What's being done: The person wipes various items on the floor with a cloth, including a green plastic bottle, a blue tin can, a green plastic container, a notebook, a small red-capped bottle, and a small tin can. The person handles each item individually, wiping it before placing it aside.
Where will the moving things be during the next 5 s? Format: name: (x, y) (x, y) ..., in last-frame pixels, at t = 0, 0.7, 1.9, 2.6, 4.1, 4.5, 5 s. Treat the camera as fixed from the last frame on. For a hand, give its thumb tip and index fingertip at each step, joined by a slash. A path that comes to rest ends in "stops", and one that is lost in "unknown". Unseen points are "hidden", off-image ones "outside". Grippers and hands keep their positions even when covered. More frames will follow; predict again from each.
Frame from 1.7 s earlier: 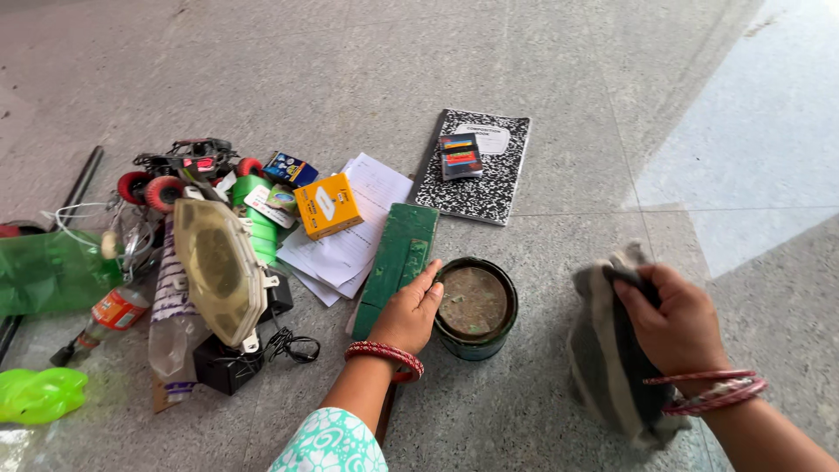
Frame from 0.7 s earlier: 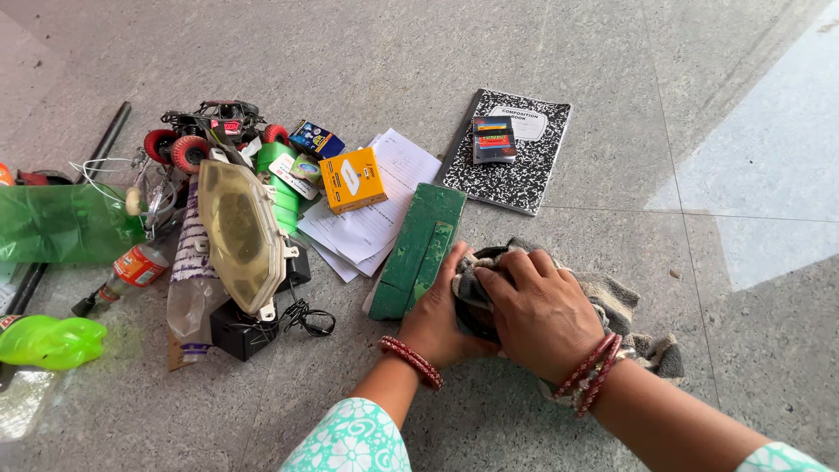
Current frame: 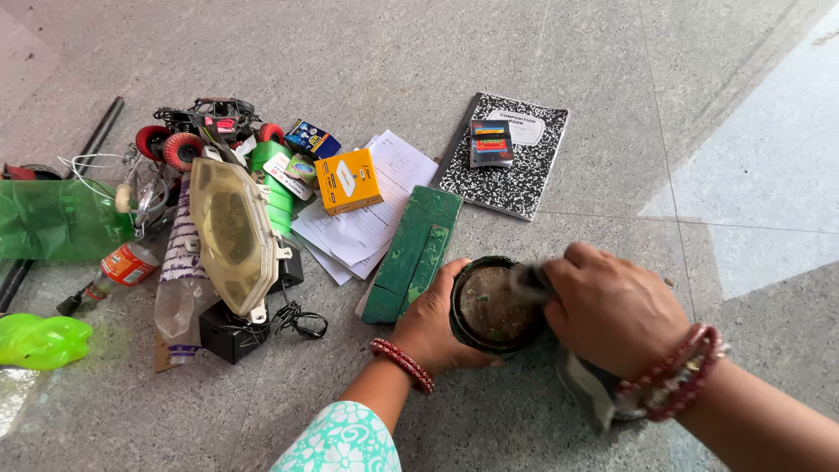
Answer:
grey checked cloth: (586, 383) (568, 384) (565, 383) (552, 381) (561, 298) (630, 379) (597, 353)
blue paint can: (497, 308) (493, 307) (471, 304) (493, 299) (518, 311) (560, 360) (524, 296)
left hand: (498, 365)/(464, 259) (499, 363)/(461, 261) (501, 355)/(464, 251) (504, 350)/(458, 252) (545, 314)/(476, 187) (575, 380)/(519, 151) (556, 248)/(476, 235)
right hand: (551, 299)/(548, 283) (532, 325)/(546, 318) (481, 299)/(460, 272) (536, 310)/(540, 321) (568, 298)/(566, 241) (569, 257)/(533, 278) (618, 234)/(576, 211)

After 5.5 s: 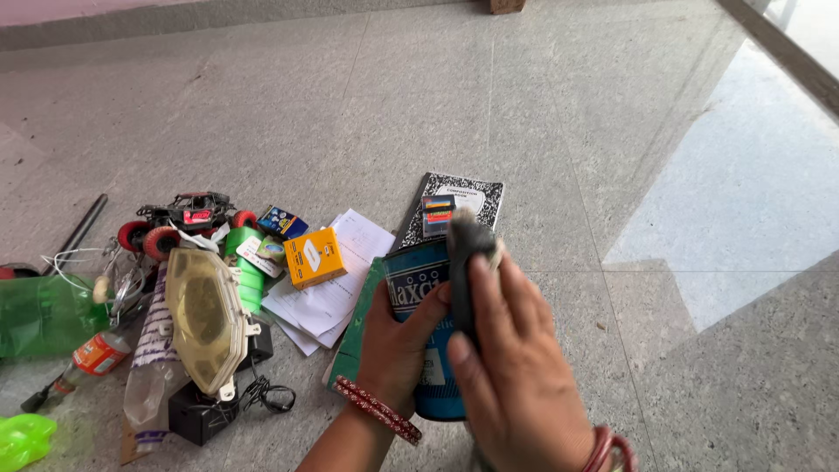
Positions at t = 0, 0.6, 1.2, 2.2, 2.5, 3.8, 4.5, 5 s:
grey checked cloth: (465, 275) (553, 390) (518, 408) (547, 425) (546, 425) (455, 387) (463, 379) (435, 441)
blue paint can: (430, 328) hidden (477, 372) (471, 376) hidden hidden (395, 338) (386, 328)
left hand: (444, 291)/(431, 278) (443, 314)/(455, 275) (493, 327)/(407, 284) (452, 306)/(474, 278) (425, 289)/(456, 263) (344, 263)/(419, 255) (341, 281)/(391, 264) (363, 288)/(355, 261)
right hand: (456, 343)/(487, 261) (544, 255)/(497, 275) (550, 296)/(526, 279) (548, 281)/(511, 267) (525, 323)/(497, 310) (477, 416)/(446, 370) (473, 353)/(481, 312) (453, 414)/(431, 385)

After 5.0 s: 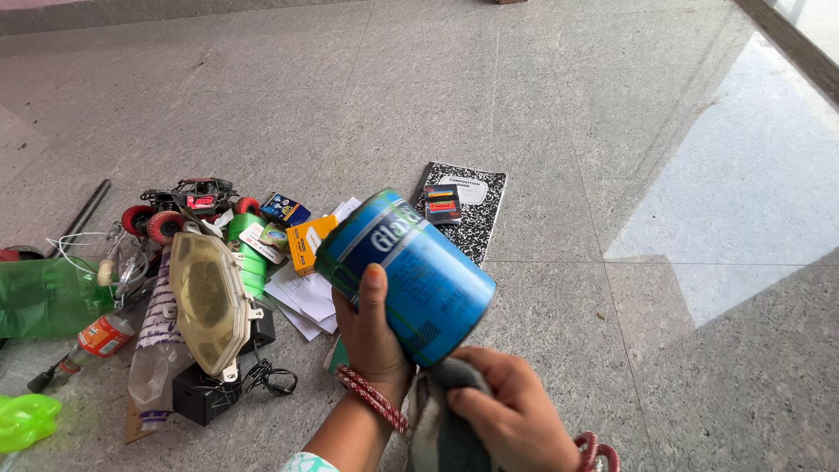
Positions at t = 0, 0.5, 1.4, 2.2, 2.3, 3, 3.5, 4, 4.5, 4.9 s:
grey checked cloth: (439, 420) (465, 421) (488, 338) stops
green oil bottle with red cap: hidden hidden hidden hidden hidden hidden hidden outside outside (394, 367)
left hand: (368, 268)/(360, 243) (385, 268)/(372, 243) (512, 374)/(434, 252) (806, 339)/(715, 259) (832, 343)/(738, 267) outside/(788, 258) (650, 400)/(618, 309) (300, 471)/(316, 432) (291, 458)/(309, 396) (330, 317)/(317, 290)
right hand: (457, 393)/(435, 365) (481, 347)/(484, 323) (471, 383)/(435, 224) (805, 269)/(779, 172) outside/(819, 178) outside (636, 269)/(616, 220) outside outside (406, 345)/(401, 279)

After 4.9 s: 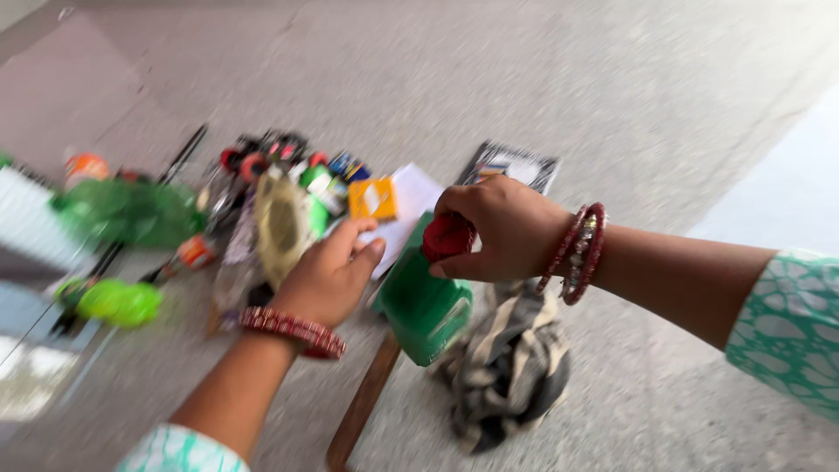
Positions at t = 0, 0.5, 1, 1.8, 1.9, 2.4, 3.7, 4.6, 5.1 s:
grey checked cloth: (509, 367) (509, 367) (509, 367) (508, 317) (454, 328) (496, 329) (470, 319) stops
green oil bottle with red cap: (426, 295) (557, 285) (456, 269) (397, 257) (391, 228) (444, 247) (421, 214) (418, 238) (418, 238)
left hand: (381, 245)/(372, 224) (568, 285)/(500, 179) (470, 247)/(444, 240) (412, 248)/(355, 251) (415, 242)/(364, 249) (384, 207)/(419, 200) (444, 243)/(391, 208) (446, 273)/(432, 220) (441, 271)/(436, 221)
right hand: (439, 275)/(444, 224) (572, 192)/(595, 178) (524, 254)/(531, 225) (483, 264)/(483, 247) (443, 283)/(442, 250) (508, 216)/(490, 205) (451, 203)/(492, 195) (502, 164)/(533, 207) (502, 170)/(531, 214)

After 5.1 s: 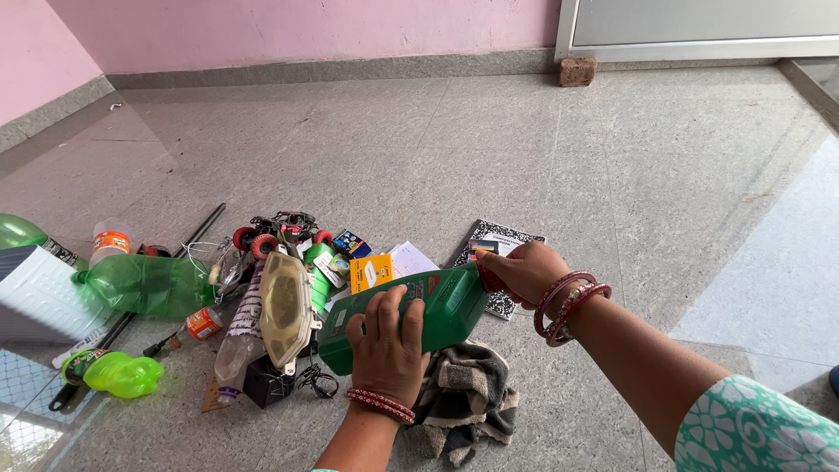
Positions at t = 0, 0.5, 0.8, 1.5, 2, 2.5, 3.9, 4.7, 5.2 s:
green oil bottle with red cap: (409, 315) (423, 330) (375, 351) (366, 342) stops
black-and-white composition notebook: (492, 256) (492, 256) (492, 256) (492, 256) (492, 256) (492, 256) (509, 260) (550, 316) (571, 280)
small pack with colourful stripes: (484, 246) (484, 246) (484, 246) (484, 246) (484, 246) (484, 246) (506, 260) (538, 303) (579, 252)
left hand: (427, 347)/(418, 302) (430, 363)/(418, 312) (388, 372)/(354, 334) (301, 313)/(222, 313) (372, 285)/(378, 287) (451, 322)/(433, 304) (499, 326)/(466, 333) (506, 346)/(473, 342) (496, 323)/(463, 321)
right hand: (478, 255)/(507, 293) (474, 272)/(502, 308) (465, 293)/(491, 319) (451, 336)/(478, 344) (438, 315)/(450, 269) (486, 335)/(499, 309) (538, 365)/(538, 364) (560, 346)/(560, 317) (580, 265)/(589, 256)

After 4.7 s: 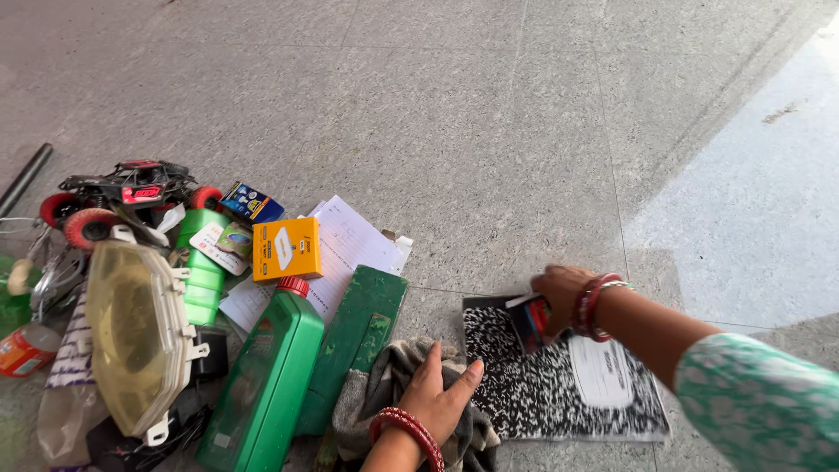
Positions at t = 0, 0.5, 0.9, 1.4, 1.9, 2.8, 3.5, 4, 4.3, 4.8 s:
black-and-white composition notebook: (564, 371) (589, 310) (585, 343) outside (607, 458) outside outside outside outside outside
small pack with colourful stripes: (531, 321) (600, 248) (673, 208) (656, 327) (695, 388) outside outside outside outside outside
left hand: (477, 366)/(429, 345) (466, 353)/(414, 336) (491, 336)/(498, 308) (463, 435)/(465, 365) (472, 417)/(429, 342) (658, 395)/(595, 308) (782, 425)/(718, 348) (788, 439)/(740, 358) (758, 440)/(720, 362) (792, 445)/(686, 356)
right hand: (547, 351)/(543, 304) (588, 248)/(597, 230) (634, 174)/(616, 171) (625, 268)/(612, 219) (660, 356)/(643, 315) outside outside outside outside outside

